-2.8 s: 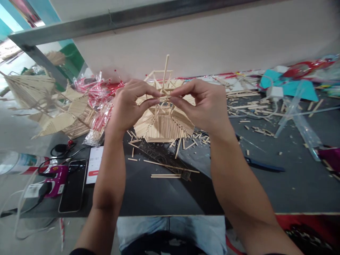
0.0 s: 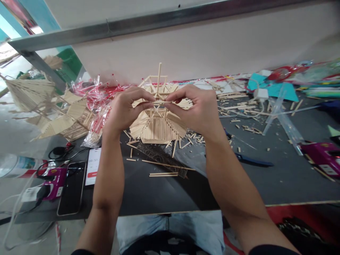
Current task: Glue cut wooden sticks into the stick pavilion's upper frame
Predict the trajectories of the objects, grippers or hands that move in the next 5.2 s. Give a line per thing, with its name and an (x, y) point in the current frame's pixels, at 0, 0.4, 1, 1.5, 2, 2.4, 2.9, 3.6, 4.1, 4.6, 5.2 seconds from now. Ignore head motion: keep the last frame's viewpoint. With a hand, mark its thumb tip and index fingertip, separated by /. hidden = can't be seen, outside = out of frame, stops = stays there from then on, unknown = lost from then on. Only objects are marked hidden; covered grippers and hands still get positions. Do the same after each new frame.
short wooden stick: (159, 102) (160, 101) (161, 101) (161, 100) (163, 101) (164, 101) (144, 82) (157, 100) (167, 100) (167, 98) (165, 112)
blue hot glue gun: (227, 135) (227, 135) (227, 135) (227, 135) (227, 135) (227, 135) (208, 120) (221, 105) (241, 72) (230, 70) (208, 79)
left hand: (154, 105)/(156, 102) (157, 105)/(156, 102) (155, 106)/(153, 97) (143, 105)/(143, 94) (162, 106)/(163, 97) (165, 107)/(166, 94) (138, 92)/(141, 88) (155, 106)/(158, 93) (162, 101)/(169, 102) (161, 97)/(169, 99) (160, 116)/(162, 118)
right hand: (166, 105)/(167, 104) (165, 104)/(167, 103) (168, 105)/(168, 103) (167, 104)/(168, 102) (166, 105)/(168, 101) (191, 103)/(196, 86) (206, 126)/(223, 122) (218, 116)/(226, 119) (223, 92)/(235, 90) (216, 89)/(222, 80) (202, 97)/(208, 90)

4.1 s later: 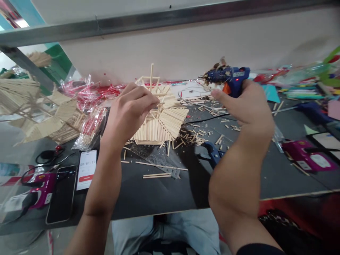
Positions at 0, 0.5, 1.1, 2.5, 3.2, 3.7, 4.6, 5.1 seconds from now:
short wooden stick: (158, 103) (158, 101) (157, 115) (157, 117) (157, 118) (135, 103) (148, 99) (149, 101)
blue hot glue gun: (228, 76) (218, 74) (198, 83) (192, 89) (191, 89) (203, 80) (192, 81) (193, 81)
left hand: (154, 104)/(160, 105) (152, 101)/(160, 102) (152, 120)/(153, 121) (156, 120)/(156, 121) (157, 123)/(157, 123) (138, 107)/(133, 107) (143, 90)/(140, 101) (150, 94)/(139, 108)
right hand: (212, 95)/(223, 93) (206, 91)/(211, 83) (192, 100)/(197, 93) (191, 103)/(195, 96) (189, 104)/(194, 96) (188, 100)/(199, 89) (181, 96)/(185, 83) (182, 94)/(187, 84)

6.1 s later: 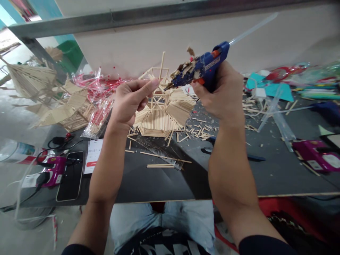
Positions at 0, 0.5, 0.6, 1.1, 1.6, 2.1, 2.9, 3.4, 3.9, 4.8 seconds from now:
short wooden stick: (161, 87) (160, 87) (160, 87) (160, 87) (161, 88) (159, 88) (160, 94) (168, 102) (168, 102) (160, 102)
blue hot glue gun: (203, 69) (202, 69) (201, 69) (202, 69) (204, 69) (205, 69) (215, 121) hidden hidden hidden
left hand: (162, 79)/(152, 94) (161, 78)/(151, 92) (160, 80)/(151, 93) (160, 81)/(151, 95) (157, 82)/(152, 95) (162, 80)/(150, 94) (160, 96)/(159, 98) (178, 111)/(166, 109) (177, 110)/(159, 113) (174, 112)/(156, 114)

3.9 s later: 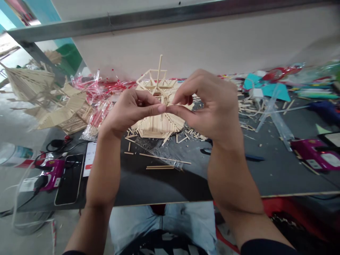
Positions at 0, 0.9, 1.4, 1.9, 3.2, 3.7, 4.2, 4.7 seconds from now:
short wooden stick: (166, 104) (158, 104) (159, 104) (152, 103) (155, 90) stops
left hand: (175, 112)/(157, 115) (172, 114)/(154, 115) (170, 113)/(158, 113) (152, 96)/(150, 105) (144, 92)/(145, 90) (151, 101)/(152, 91) stops
right hand: (166, 105)/(176, 108) (164, 104)/(159, 112) (164, 105)/(161, 112) (178, 104)/(174, 108) (170, 93)/(166, 95) (164, 95)/(161, 95) (162, 95)/(160, 94) (161, 97)/(159, 96)

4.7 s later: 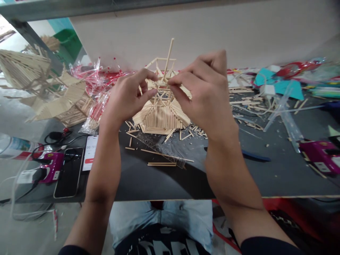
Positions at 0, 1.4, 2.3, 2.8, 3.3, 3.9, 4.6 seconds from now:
short wooden stick: (162, 82) (171, 78) (175, 77) stops
left hand: (156, 93)/(156, 81) (168, 87)/(170, 85) (167, 86)/(169, 84) (167, 86)/(169, 86) (167, 87)/(167, 87) (169, 86)/(168, 86) (165, 87)/(168, 86)
right hand: (169, 88)/(166, 87) (171, 84)/(168, 77) (176, 92)/(183, 81) (176, 94)/(177, 89) (176, 91)/(178, 91) (177, 92)/(179, 91) (169, 94)/(177, 89)

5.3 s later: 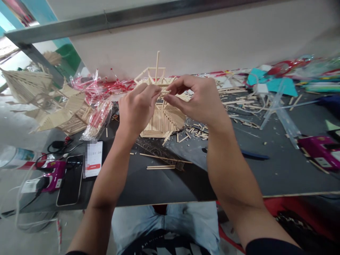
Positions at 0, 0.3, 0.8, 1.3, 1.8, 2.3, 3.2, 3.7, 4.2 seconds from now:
short wooden stick: (164, 86) (164, 86) (164, 87) (164, 87) (165, 87) (164, 87) (164, 88) (163, 89) (158, 92)
right hand: (161, 100)/(168, 96) (160, 97)/(168, 97) (162, 98)/(168, 98) (166, 98)/(168, 99) (170, 97)/(165, 98) (183, 86)/(182, 90) (170, 98)/(166, 98) (169, 97)/(167, 97) (165, 97)/(165, 96)

